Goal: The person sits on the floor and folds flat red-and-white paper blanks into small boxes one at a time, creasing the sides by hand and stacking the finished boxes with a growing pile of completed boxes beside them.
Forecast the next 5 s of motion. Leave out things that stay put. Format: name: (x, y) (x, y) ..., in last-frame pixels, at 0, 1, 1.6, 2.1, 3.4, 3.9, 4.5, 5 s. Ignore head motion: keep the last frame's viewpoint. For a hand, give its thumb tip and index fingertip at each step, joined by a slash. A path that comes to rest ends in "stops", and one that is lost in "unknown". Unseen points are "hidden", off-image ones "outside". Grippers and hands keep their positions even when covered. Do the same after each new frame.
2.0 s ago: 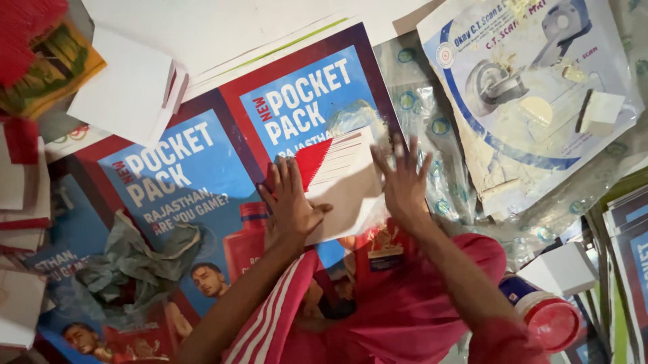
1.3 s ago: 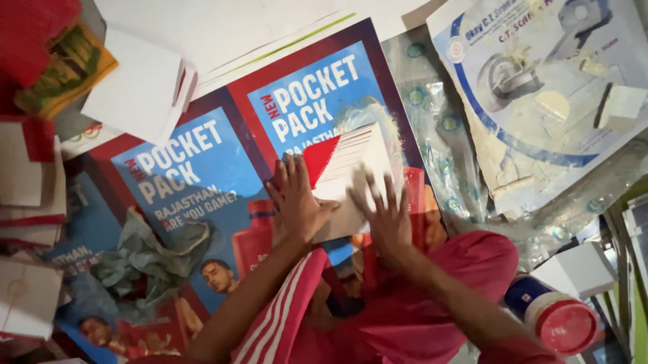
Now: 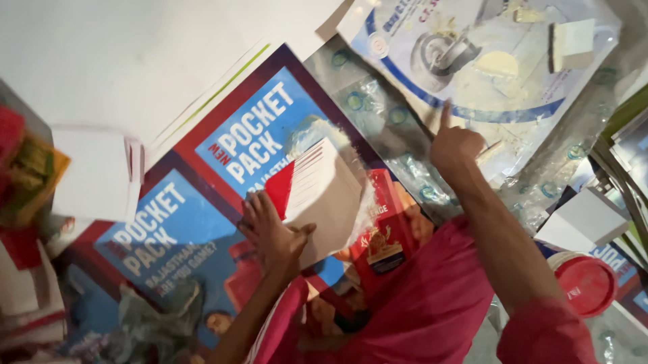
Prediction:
fanned stack of red-and-white paper blanks: (317, 200) (312, 186) (313, 183) (187, 14) outside outside outside outside
left hand: (314, 225)/(259, 191) (276, 174)/(270, 162) (283, 181)/(289, 161) (222, 76)/(215, 65) (186, 13)/(175, 14) (190, 6)/(171, 4) outside outside
right hand: (432, 140)/(446, 94) (463, 151)/(502, 117) (464, 151)/(500, 115) (317, 73)/(286, 58) (218, 11)/outside (239, 19)/outside outside outside

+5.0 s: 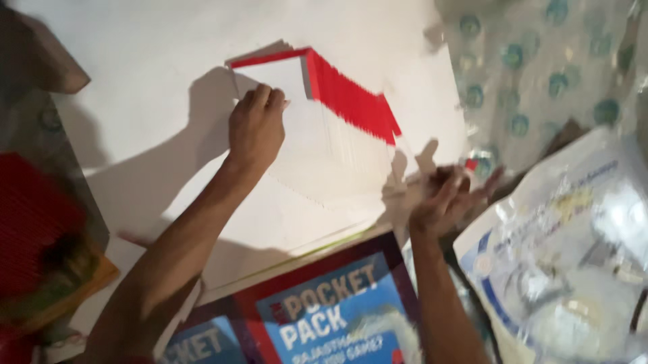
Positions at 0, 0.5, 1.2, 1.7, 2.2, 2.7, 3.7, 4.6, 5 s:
fanned stack of red-and-white paper blanks: (319, 123) (313, 125) (313, 124) (312, 133) (295, 119) stops
left hand: (280, 107)/(279, 100) (355, 113)/(366, 106) (372, 116)/(378, 120) (356, 108)/(367, 108) (254, 95)/(245, 94) (310, 305)/(313, 300) (312, 331)/(308, 301) (268, 332)/(286, 326) outside
right hand: (458, 177)/(498, 170) (435, 171)/(483, 155) (421, 164)/(456, 142) (423, 165)/(456, 143) (429, 158)/(462, 139) outside/(414, 310) outside/(325, 359) outside (339, 360)/(343, 346)

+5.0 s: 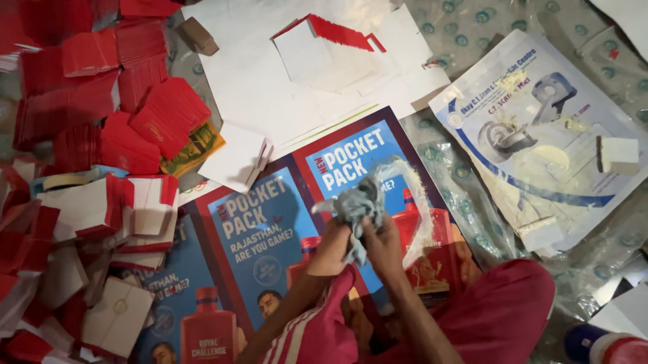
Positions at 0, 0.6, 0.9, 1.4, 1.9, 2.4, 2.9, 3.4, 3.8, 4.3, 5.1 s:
grey-blue cloth rag: (355, 209) (309, 219) (220, 290) (222, 336) stops
squared stack of red-and-white paper blanks: (152, 205) (152, 205) (152, 205) (152, 205) (156, 193) (361, 186) (349, 215) (341, 212) (350, 229) (373, 206) (348, 229)
left hand: (354, 220)/(363, 223) (310, 206)/(311, 208) (245, 280)/(228, 279) (162, 230)/(154, 229) (162, 205)/(174, 211) (307, 215)/(317, 223) (298, 222)/(306, 227) (289, 218)/(300, 214) (332, 244)/(341, 226) (233, 252)/(231, 240) (340, 232)/(345, 218)
right hand: (369, 219)/(372, 212) (329, 249)/(325, 228) (351, 235)/(346, 208) (356, 223)/(355, 196) (362, 225)/(361, 202) (380, 200)/(383, 193) (373, 225)/(369, 208) (354, 217)/(360, 205) (363, 222)/(367, 212) (386, 211)/(395, 192) (377, 236)/(377, 230)

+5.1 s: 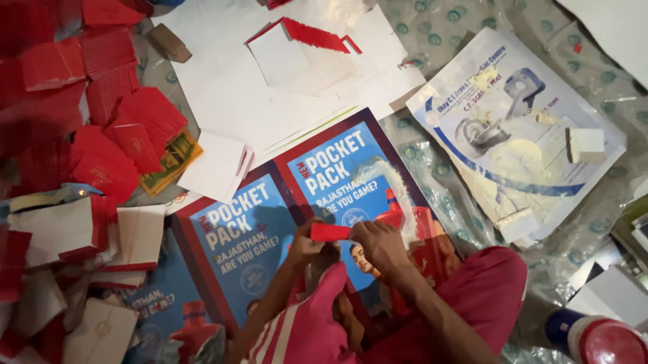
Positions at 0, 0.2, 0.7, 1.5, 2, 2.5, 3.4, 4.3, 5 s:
squared stack of red-and-white paper blanks: (331, 234) (347, 240) (326, 242) (336, 230) (333, 232) (331, 233) (343, 238) (350, 237) (335, 244)
left hand: (323, 236)/(327, 222) (333, 241)/(341, 227) (318, 219)/(326, 221) (326, 210)/(321, 210) (323, 212)/(320, 213) (321, 219)/(319, 216) (313, 228)/(324, 217) (334, 228)/(333, 208) (333, 249)/(339, 236)
right hand: (359, 239)/(359, 233) (361, 240)/(358, 226) (353, 245)/(351, 234) (355, 214)/(355, 211) (346, 221)/(356, 217) (343, 223)/(359, 216) (345, 226)/(363, 207) (351, 222)/(362, 207) (357, 232)/(356, 221)

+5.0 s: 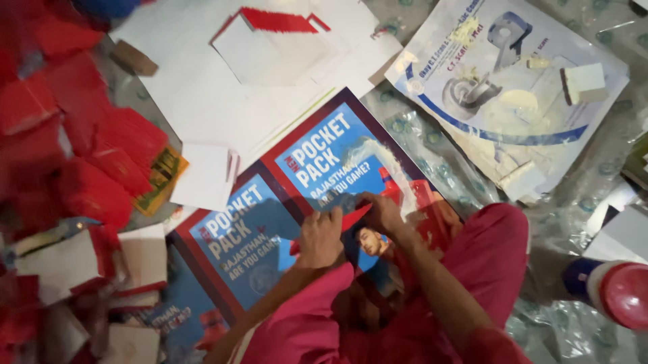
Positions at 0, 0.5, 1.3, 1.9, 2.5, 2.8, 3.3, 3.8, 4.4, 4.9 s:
left hand: (334, 233)/(337, 219) (337, 218)/(326, 186) (346, 218)/(347, 195) (344, 220)/(345, 196) (317, 204)/(313, 200) (316, 204)/(313, 200) (309, 205)/(310, 200) stops
right hand: (357, 212)/(354, 200) (363, 218)/(370, 206) (365, 234)/(370, 235) (371, 234)/(375, 238) (362, 234)/(368, 234) (356, 242)/(362, 248) (361, 236)/(367, 234) (358, 243)/(361, 241) (352, 241)/(357, 247) (350, 241)/(364, 241)

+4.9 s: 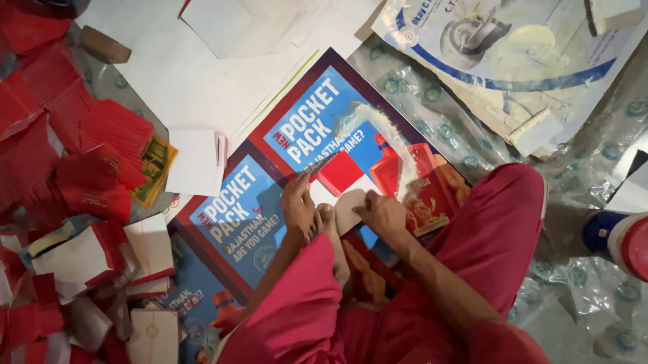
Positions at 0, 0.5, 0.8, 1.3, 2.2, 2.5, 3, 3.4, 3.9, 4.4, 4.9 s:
left hand: (307, 183)/(307, 173) (301, 207)/(288, 212) (299, 205)/(279, 202) (346, 198)/(351, 171) (343, 198)/(350, 171) (342, 198)/(349, 171) (341, 198)/(348, 172) (341, 199)/(347, 171) (340, 199)/(347, 172) (338, 199)/(345, 171) (325, 184)/(313, 166)
right hand: (355, 211)/(369, 210) (354, 213)/(367, 208) (356, 210)/(367, 205) (374, 199)/(380, 194) (366, 205)/(373, 203) (375, 197)/(377, 193) (371, 197)/(375, 190) (363, 207)/(370, 207) (368, 196)/(372, 195) (368, 198)/(374, 201) (365, 210)/(365, 209)

